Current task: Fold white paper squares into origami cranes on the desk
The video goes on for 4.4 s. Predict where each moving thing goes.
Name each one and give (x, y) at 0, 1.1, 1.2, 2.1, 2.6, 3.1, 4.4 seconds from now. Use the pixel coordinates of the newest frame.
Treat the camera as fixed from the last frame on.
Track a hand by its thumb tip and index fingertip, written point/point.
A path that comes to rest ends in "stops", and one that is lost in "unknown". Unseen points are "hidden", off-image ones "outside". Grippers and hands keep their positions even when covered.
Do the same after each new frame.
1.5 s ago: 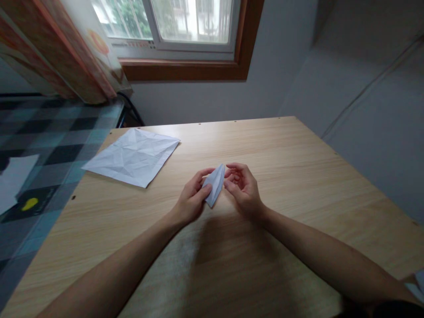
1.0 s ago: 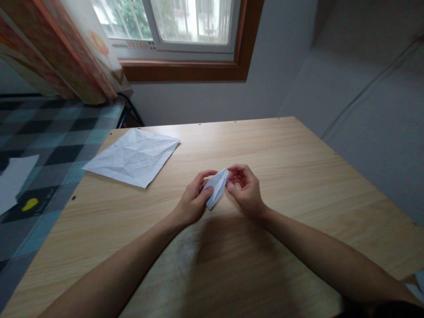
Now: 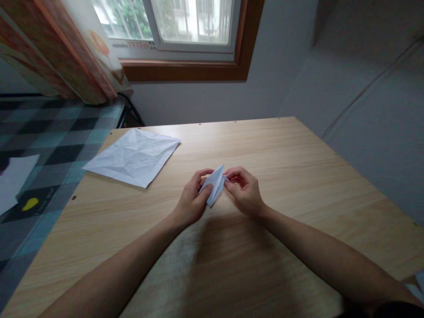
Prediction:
white origami crane: (216, 185) (217, 187) (217, 187) (219, 178) (218, 184) (222, 185) (219, 167)
left hand: (214, 185)/(215, 174) (220, 189)/(217, 176) (220, 189)/(217, 178) (220, 190)/(215, 191) (227, 207)/(215, 198) (229, 207)/(218, 201) (194, 169)/(195, 175)
right hand: (225, 182)/(226, 180) (223, 179)/(225, 184) (223, 179)/(225, 184) (225, 180)/(229, 182) (223, 202)/(223, 197) (225, 192)/(229, 199) (241, 161)/(244, 163)

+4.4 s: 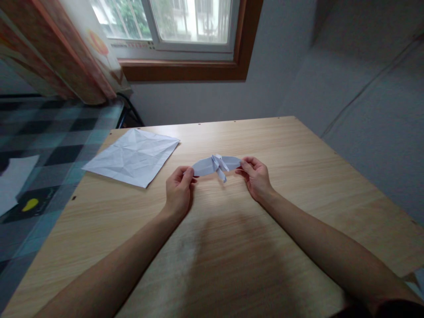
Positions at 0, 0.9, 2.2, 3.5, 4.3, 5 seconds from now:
white origami crane: (218, 166) (218, 167) (219, 168) hidden (284, 138) (284, 138)
left hand: (193, 169)/(194, 174) (192, 168)/(190, 174) (195, 169)/(186, 168) (192, 173)/(186, 173) (165, 171)/(150, 161) (143, 171)/(141, 174)

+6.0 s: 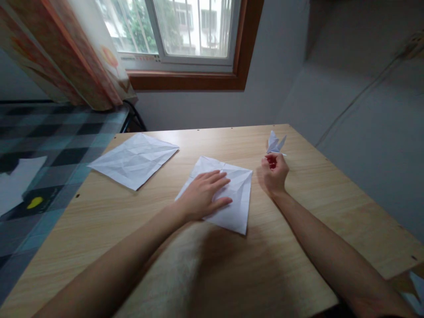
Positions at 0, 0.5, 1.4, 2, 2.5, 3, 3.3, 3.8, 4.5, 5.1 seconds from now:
creased white paper square: (219, 193) (221, 191) (221, 188) (219, 186) (221, 175) (217, 183) (217, 188) (218, 180) (216, 176) (212, 178)
left hand: (232, 203)/(232, 185) (224, 206)/(212, 176) (208, 202)/(196, 173) (207, 199)/(195, 172) (204, 194)/(192, 167) (196, 186)/(180, 158) (195, 195)/(206, 177) (196, 194)/(203, 191) (206, 192)/(212, 177) (197, 189)/(204, 178)
right hand: (264, 158)/(265, 158) (209, 192)/(212, 170) (242, 179)/(246, 162) (256, 166)/(258, 165) (241, 173)/(241, 170) (240, 188)/(243, 192) (240, 199)/(230, 187) (245, 191)/(239, 191) (228, 185)/(231, 163) (225, 191)/(226, 169)

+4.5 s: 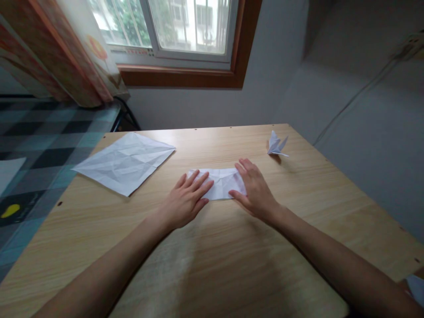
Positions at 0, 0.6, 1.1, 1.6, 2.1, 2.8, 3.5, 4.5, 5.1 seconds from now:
creased white paper square: (219, 184) (214, 184) (211, 186) (208, 186) (205, 186) (201, 186) (203, 185) (212, 191) (214, 199)
left hand: (206, 198)/(212, 182) (196, 195)/(203, 182) (198, 201)/(206, 187) (214, 216)/(215, 206) (211, 205)/(204, 210) (204, 204)/(218, 194) (210, 206)/(214, 197) (200, 186)/(192, 168) (202, 198)/(208, 184)
right hand: (229, 191)/(232, 166) (226, 197)/(227, 172) (232, 204)/(230, 199) (235, 205)/(234, 211) (224, 211)/(219, 197) (227, 198)/(215, 193) (239, 198)/(239, 204) (231, 204)/(221, 194) (233, 214)/(225, 211)

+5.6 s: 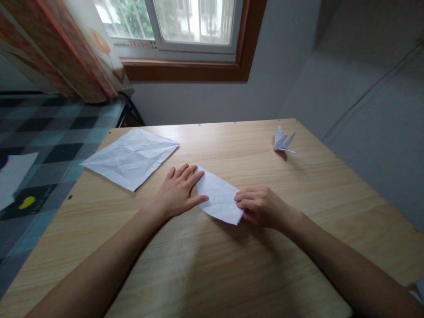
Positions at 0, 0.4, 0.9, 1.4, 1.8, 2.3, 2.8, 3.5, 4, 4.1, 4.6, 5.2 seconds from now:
creased white paper square: (217, 196) (218, 195) (216, 187) (215, 187) (215, 189) (230, 184) (225, 189) (230, 189) (228, 192) (227, 192) (229, 193) (230, 195)
left hand: (207, 197)/(203, 174) (205, 195)/(201, 174) (210, 198)/(217, 179) (205, 201)/(218, 194) (221, 217)/(222, 190) (211, 195)/(220, 192) (221, 190)/(222, 191) (206, 180)/(203, 172) (236, 219)/(227, 176) (235, 217)/(227, 176) (235, 215)/(225, 174) (224, 203)/(225, 174)

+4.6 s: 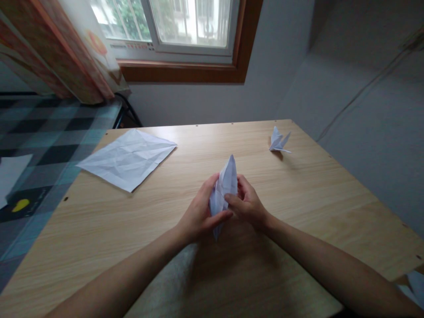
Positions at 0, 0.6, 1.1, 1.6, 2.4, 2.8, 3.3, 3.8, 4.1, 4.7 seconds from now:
creased white paper square: (224, 193) (226, 195) (222, 196) (214, 201) (214, 198) (219, 197) (220, 199) (222, 198) (225, 198) (222, 197)
left hand: (230, 213)/(221, 174) (220, 202)/(220, 173) (204, 198)/(218, 191) (201, 191)/(207, 186) (196, 189)/(206, 187) (216, 209)/(223, 193) (221, 217)/(219, 189) (219, 218)/(216, 188) (218, 214)/(213, 201) (217, 212)/(219, 189)
right hand: (225, 198)/(226, 183) (234, 190)/(231, 184) (240, 194)/(226, 192) (228, 207)/(215, 190) (230, 201)/(225, 207) (225, 201)/(221, 192) (217, 212)/(220, 180) (236, 198)/(230, 181) (244, 184)/(239, 169) (223, 216)/(224, 185)

